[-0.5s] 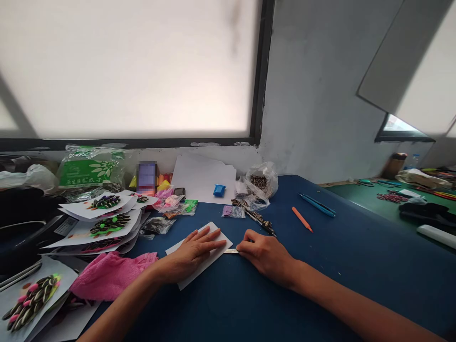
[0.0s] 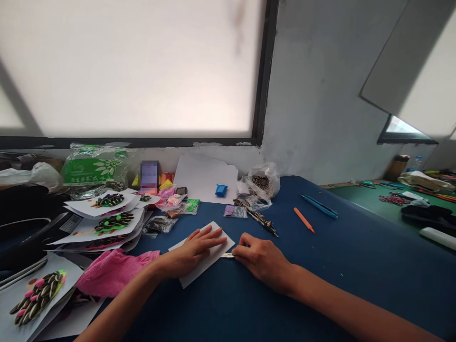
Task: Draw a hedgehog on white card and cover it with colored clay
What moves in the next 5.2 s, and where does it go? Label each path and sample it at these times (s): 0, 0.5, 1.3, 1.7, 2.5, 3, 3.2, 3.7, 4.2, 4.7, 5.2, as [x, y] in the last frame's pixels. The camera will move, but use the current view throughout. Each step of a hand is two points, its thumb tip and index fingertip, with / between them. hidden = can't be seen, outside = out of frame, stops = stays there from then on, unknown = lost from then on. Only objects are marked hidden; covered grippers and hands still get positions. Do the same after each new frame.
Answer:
slim metal craft knife: [229, 256] [224, 260] [214, 272] [211, 272] [215, 267] [211, 269] [210, 271] [206, 278] [208, 285] [237, 242] [277, 246]
left hand: [210, 249]/[228, 239] [202, 251]/[224, 234] [201, 253]/[225, 235] [195, 257]/[224, 235] [210, 251]/[216, 235] [211, 251]/[217, 235] unknown
right hand: [238, 254]/[238, 260] [234, 258]/[234, 264] [227, 267]/[228, 274] [225, 268]/[226, 273] [228, 265]/[226, 268] [224, 266]/[225, 272] [223, 268]/[223, 273] [218, 273]/[220, 277] [216, 277]/[218, 280] [244, 244]/[240, 244] [287, 226]/[279, 227]

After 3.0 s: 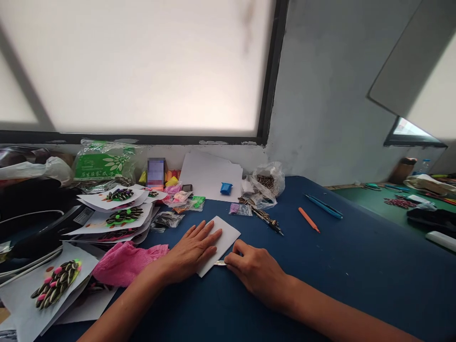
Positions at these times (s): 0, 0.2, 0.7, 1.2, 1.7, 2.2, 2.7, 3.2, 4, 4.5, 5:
slim metal craft knife: [222, 263] [221, 265] [216, 270] [216, 276] [243, 237] [278, 239] [311, 242] stops
white paper card: [210, 244] [210, 244] [209, 244] [209, 244] [209, 244] [212, 245] [213, 244] [220, 226] [230, 229] [245, 209] [239, 205]
white paper card: hidden hidden hidden hidden hidden hidden hidden hidden [228, 262] [216, 220] [202, 214]
right hand: [231, 262]/[231, 268] [229, 264]/[230, 269] [225, 268]/[227, 273] [223, 272]/[225, 275] [251, 241]/[246, 241] [292, 225]/[284, 226] [239, 234]/[240, 234] [237, 220]/[239, 229] [247, 212]/[242, 217] [258, 200]/[255, 208] [259, 202]/[252, 204]

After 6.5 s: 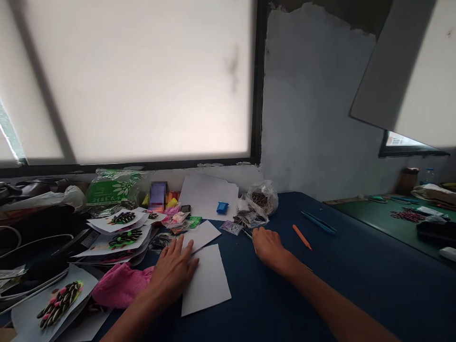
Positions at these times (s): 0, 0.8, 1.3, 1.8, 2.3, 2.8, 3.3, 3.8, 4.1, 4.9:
white paper card: [205, 280] [212, 267] [221, 280] [223, 280] [223, 280] [222, 288] stops
black pen: [249, 233] [236, 241] [228, 242] [227, 243] [231, 241] [228, 249] [225, 248] [220, 252] [219, 251] [215, 257]
left hand: [197, 258]/[194, 242] [225, 286]/[224, 261] [207, 290]/[214, 261] [212, 303]/[209, 268] [213, 292]/[217, 264] [201, 306]/[213, 262] [200, 290]/[215, 262] [199, 309]/[212, 261] [201, 311]/[213, 260] [198, 291]/[213, 263]
right hand: [249, 246]/[252, 237] [228, 232]/[234, 241] [220, 237]/[224, 246] [217, 240]/[220, 254] [225, 235]/[224, 251] [214, 259]/[223, 260] [212, 256]/[220, 261] [208, 256]/[215, 268] [206, 259]/[210, 269] [204, 266]/[207, 277]

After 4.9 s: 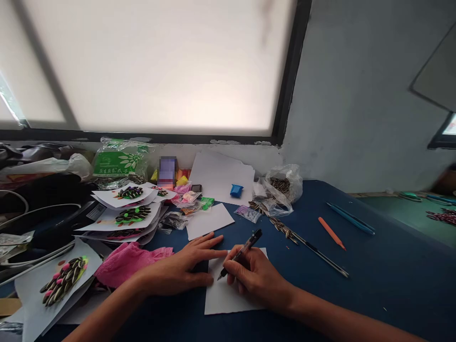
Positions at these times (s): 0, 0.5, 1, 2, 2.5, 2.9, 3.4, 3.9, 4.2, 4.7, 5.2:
left hand: [214, 283]/[230, 253] [217, 303]/[230, 252] unknown
right hand: [223, 259]/[226, 270] [226, 258]/[228, 268] [225, 264]/[223, 271] [224, 265]/[221, 275] [224, 265]/[221, 275] [224, 265]/[220, 273] [223, 267]/[219, 273] stops

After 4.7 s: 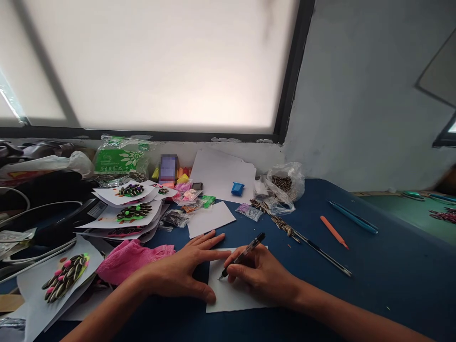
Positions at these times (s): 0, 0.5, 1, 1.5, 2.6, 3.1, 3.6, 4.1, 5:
black pen: [242, 256] [244, 255] [246, 257] [248, 257] [251, 255] stops
right hand: [226, 267]/[224, 272] [228, 267]/[226, 271] [229, 269]/[226, 273] [231, 269]/[230, 273] [235, 268]/[234, 273] stops

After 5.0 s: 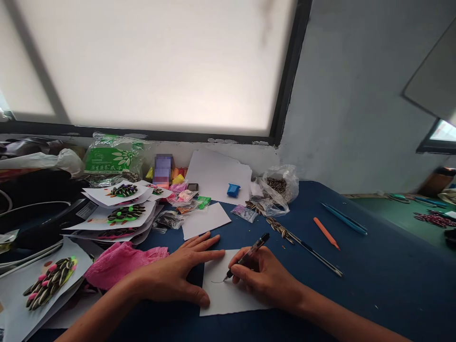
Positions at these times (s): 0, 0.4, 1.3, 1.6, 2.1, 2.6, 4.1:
right hand: [229, 268]/[229, 271] [228, 267]/[228, 273] [228, 265]/[229, 272] [228, 264]/[230, 271] [228, 265]/[229, 272] [229, 262]/[230, 270] [230, 254]/[232, 264]

